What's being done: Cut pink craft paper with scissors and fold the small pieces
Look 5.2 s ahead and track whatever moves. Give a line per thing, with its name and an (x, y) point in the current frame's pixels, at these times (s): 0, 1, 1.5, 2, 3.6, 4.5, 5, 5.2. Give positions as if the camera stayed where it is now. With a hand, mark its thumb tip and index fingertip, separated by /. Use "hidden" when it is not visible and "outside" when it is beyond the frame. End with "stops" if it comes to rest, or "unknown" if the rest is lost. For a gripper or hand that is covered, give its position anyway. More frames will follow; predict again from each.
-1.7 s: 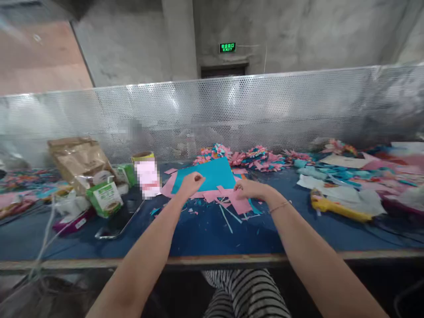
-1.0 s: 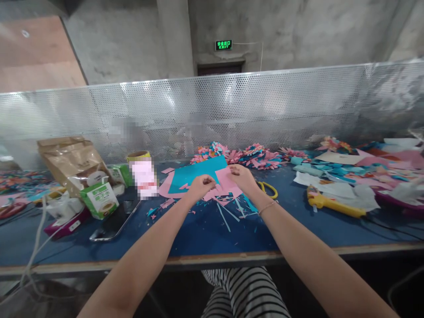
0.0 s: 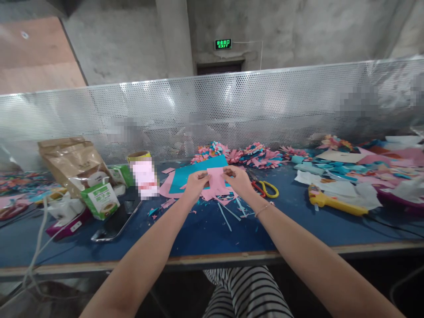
small pink paper piece: (217, 178) (213, 178) (206, 174) (201, 170) (208, 171) (211, 182) (218, 178) (218, 177)
scissors with red and yellow handles: (261, 186) (253, 188) (251, 180) (226, 175) (227, 177) (262, 186) stops
left hand: (213, 175)/(213, 173) (215, 178)/(211, 176) (208, 171)/(205, 169) (205, 168)/(202, 167) (211, 170)/(210, 166) (220, 181)/(220, 179) (210, 169)/(211, 173) (214, 174)/(211, 175)
right hand: (222, 175)/(222, 170) (253, 188)/(258, 184) (249, 176)/(256, 176) (220, 179)/(220, 176) (222, 175)/(225, 175) (217, 177)/(215, 175) (224, 174)/(227, 175) (224, 173)/(227, 174)

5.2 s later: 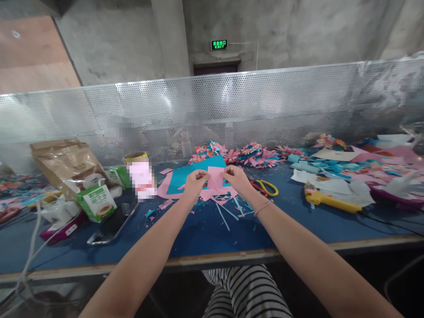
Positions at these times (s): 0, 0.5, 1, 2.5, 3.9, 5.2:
right hand: (222, 173)/(225, 175) (217, 176)/(212, 174) (216, 177)/(212, 178) (227, 165)/(226, 170) (215, 177)/(218, 180) (213, 188)/(216, 188)

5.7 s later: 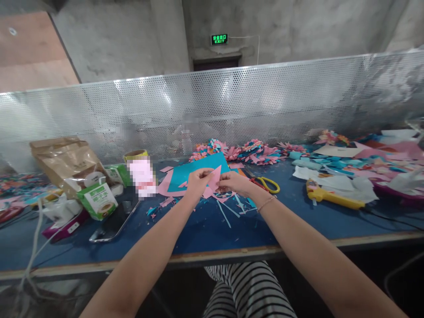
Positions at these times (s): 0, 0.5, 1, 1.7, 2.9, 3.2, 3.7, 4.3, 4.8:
small pink paper piece: (214, 178) (218, 175) (215, 174) (206, 167) (210, 174) (210, 175) (211, 174) (214, 171) (200, 163)
scissors with red and yellow handles: (262, 183) (262, 183) (255, 188) (251, 166) (225, 169) (224, 169) (226, 168) (229, 167) (226, 173)
left hand: (213, 174)/(213, 171) (218, 178)/(216, 173) (213, 176)/(213, 177) (206, 167)/(205, 171) (210, 170)/(208, 176) (208, 170)/(207, 176) (197, 163)/(200, 168) (214, 171)/(211, 177) (203, 166)/(201, 170)
right hand: (216, 185)/(218, 185) (226, 168)/(224, 164) (244, 173)/(246, 168) (247, 168)/(253, 165) (214, 178)/(223, 163) (214, 179)/(222, 164) (214, 178)/(223, 164) (217, 174)/(227, 162) (218, 177)/(222, 169)

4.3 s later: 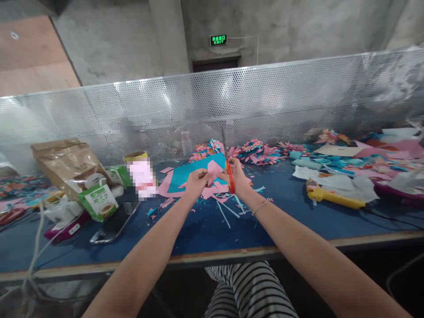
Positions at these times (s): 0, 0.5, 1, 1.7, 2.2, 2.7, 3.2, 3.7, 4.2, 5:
small pink paper piece: (213, 171) (200, 164) (201, 164) (202, 164) (202, 163) (202, 162) (203, 163) (202, 163) (201, 163) (207, 165)
scissors with red and yellow handles: (229, 167) (226, 174) (225, 178) stops
left hand: (214, 172)/(211, 178) (203, 167)/(201, 170) (203, 167)/(202, 172) (204, 166)/(203, 171) (203, 166)/(202, 171) (202, 166)/(200, 172) (204, 167)/(203, 174) (203, 166)/(201, 172) (202, 166)/(201, 172) (208, 168)/(205, 176)
right hand: (217, 175)/(227, 162) (218, 177)/(222, 169) (217, 180)/(218, 176) (217, 180)/(218, 178) (218, 181)/(218, 179) (218, 182)/(219, 178) (217, 182)/(218, 179) (217, 182)/(218, 180) (217, 182)/(221, 182) (216, 180)/(222, 183)

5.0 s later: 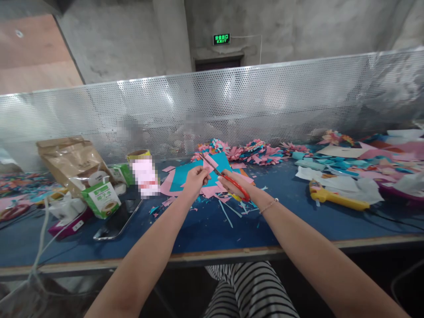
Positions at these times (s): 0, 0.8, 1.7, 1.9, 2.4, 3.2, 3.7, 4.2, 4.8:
small pink paper piece: (209, 164) (213, 167) (215, 173) (218, 174) (218, 177) (219, 176) (220, 173) (220, 176) (221, 178)
scissors with red and yellow handles: (225, 178) (226, 177) (260, 185) stops
left hand: (211, 168)/(207, 175) (214, 170)/(211, 178) (215, 174)/(211, 175) (217, 175)/(214, 176) (218, 175)/(216, 174) (220, 182)/(218, 174) (214, 176)/(216, 171) (221, 176)/(218, 176) (223, 179)/(219, 179)
right hand: (219, 179)/(224, 182) (220, 179)/(225, 182) (221, 175)/(218, 177) (219, 178)/(223, 182) (221, 179)/(224, 180) (222, 179)/(219, 177) (225, 172)/(222, 169) (225, 174)/(216, 172) (220, 173)/(219, 173)

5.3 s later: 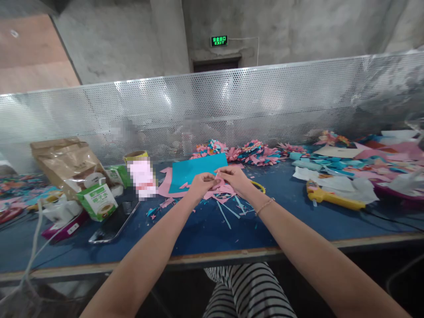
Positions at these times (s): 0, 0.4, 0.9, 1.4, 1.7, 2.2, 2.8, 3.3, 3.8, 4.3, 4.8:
left hand: (221, 180)/(217, 181) (222, 181)/(217, 181) (223, 182)/(217, 182) (223, 181)/(217, 181) (224, 182)/(218, 182) (217, 176)/(212, 178) (218, 179)/(215, 179) (216, 174)/(214, 177) (212, 172)/(212, 174) (214, 174)/(211, 173) (215, 175)/(214, 177)

